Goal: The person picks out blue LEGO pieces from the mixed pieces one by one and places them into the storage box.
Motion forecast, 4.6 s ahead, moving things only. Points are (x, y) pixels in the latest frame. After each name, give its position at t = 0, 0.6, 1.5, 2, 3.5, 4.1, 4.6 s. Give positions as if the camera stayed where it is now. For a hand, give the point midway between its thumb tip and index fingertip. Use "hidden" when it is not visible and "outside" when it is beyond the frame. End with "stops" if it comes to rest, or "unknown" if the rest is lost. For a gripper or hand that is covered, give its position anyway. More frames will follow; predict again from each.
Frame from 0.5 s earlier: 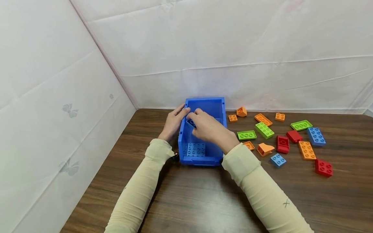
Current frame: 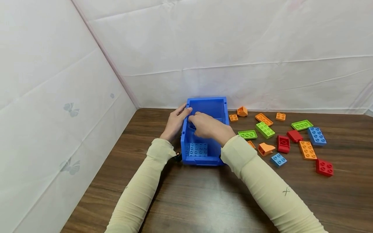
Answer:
flat blue 2x4 LEGO plate: (193, 127) (194, 133) (196, 138) (195, 138) (199, 139) stops
right hand: (186, 128) (189, 134) (190, 136) (190, 138) (188, 134) (192, 131) (204, 123)

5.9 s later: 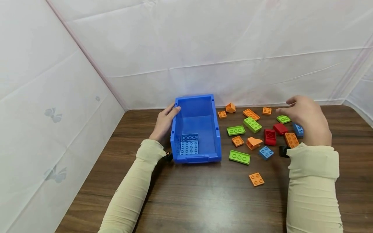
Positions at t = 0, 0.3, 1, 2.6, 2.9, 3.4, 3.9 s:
blue 2x4 LEGO brick: (298, 130) (298, 130) (301, 129) hidden (295, 117) (282, 107) (266, 103)
right hand: (280, 107) (291, 113) (298, 121) unknown

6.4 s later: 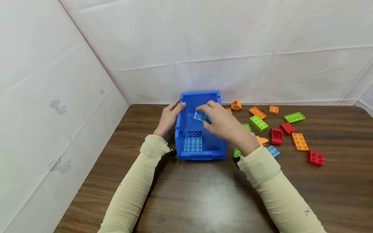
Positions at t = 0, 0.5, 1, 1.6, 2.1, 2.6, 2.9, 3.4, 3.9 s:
blue 2x4 LEGO brick: (203, 116) (197, 117) (195, 119) (195, 123) (194, 127) stops
right hand: (194, 116) (188, 117) (187, 120) (187, 122) (186, 121) (186, 122) (187, 123) (187, 125) (187, 129)

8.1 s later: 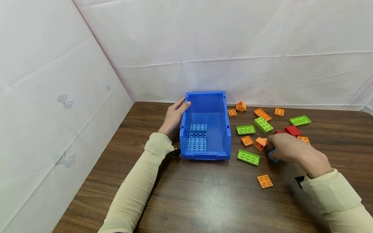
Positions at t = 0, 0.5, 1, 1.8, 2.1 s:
small blue 2x2 LEGO brick: (274, 156) (274, 155) (273, 154) (254, 138) (243, 132)
right hand: (267, 155) (267, 155) (267, 154) (247, 141) (234, 135)

